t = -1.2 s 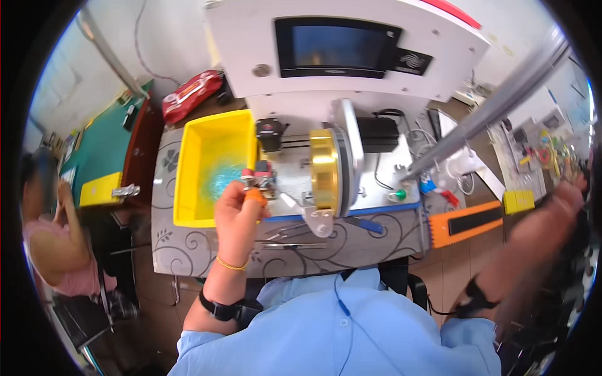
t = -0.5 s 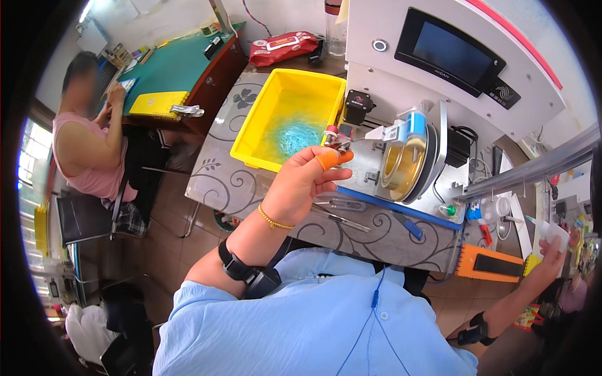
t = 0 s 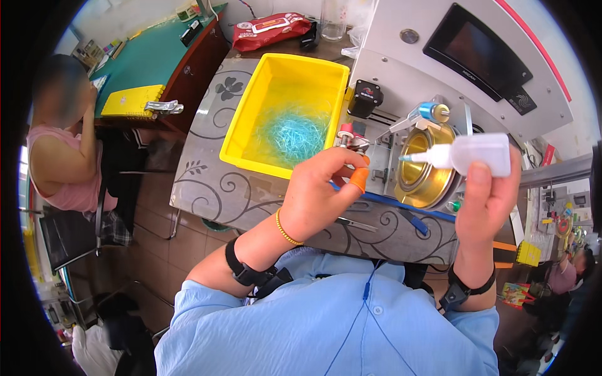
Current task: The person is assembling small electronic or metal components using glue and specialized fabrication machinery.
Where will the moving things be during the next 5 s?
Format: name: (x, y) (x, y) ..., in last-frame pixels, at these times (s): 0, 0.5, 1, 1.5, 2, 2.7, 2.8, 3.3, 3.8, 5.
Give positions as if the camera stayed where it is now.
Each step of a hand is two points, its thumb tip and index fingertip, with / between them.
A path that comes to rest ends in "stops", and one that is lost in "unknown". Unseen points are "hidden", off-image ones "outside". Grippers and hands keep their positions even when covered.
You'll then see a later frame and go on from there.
white plastic glue bottle: (470, 155) (437, 80) (440, 86) (443, 126) (454, 128) (455, 131) (469, 140) (537, 215) (503, 200) (503, 200)
metal tweezers: (355, 224) (355, 224) (355, 224) (355, 224) (355, 224) (355, 224) (355, 224) (355, 224) (355, 224) (345, 239)
right hand: (477, 169)/(483, 143) (458, 73)/(440, 72) (449, 90)/(437, 84) (440, 136)/(456, 106) (450, 136)/(462, 115) (458, 141)/(468, 121) (471, 149)/(481, 128) (541, 220)/(545, 216) (375, 235)/(374, 223) (355, 243)/(353, 230)

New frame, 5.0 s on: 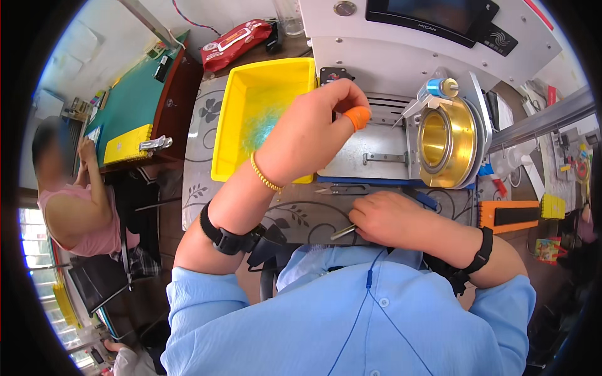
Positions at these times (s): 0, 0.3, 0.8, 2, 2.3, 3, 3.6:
metal tweezers: (352, 228) (384, 206) (384, 192) (386, 196) (381, 173) (389, 208) hidden
left hand: (361, 116)/(360, 115) (355, 107)/(355, 106) (357, 105)/(358, 106) (359, 108)/(359, 108) (359, 106)/(358, 106) (360, 103)/(359, 105) (254, 127)/(251, 111)
right hand: (364, 231)/(359, 218) (382, 207)/(372, 185) (382, 193)/(376, 167) (395, 225)/(388, 208) (385, 194)/(379, 175) (387, 219)/(385, 200) (364, 140)/(366, 127)

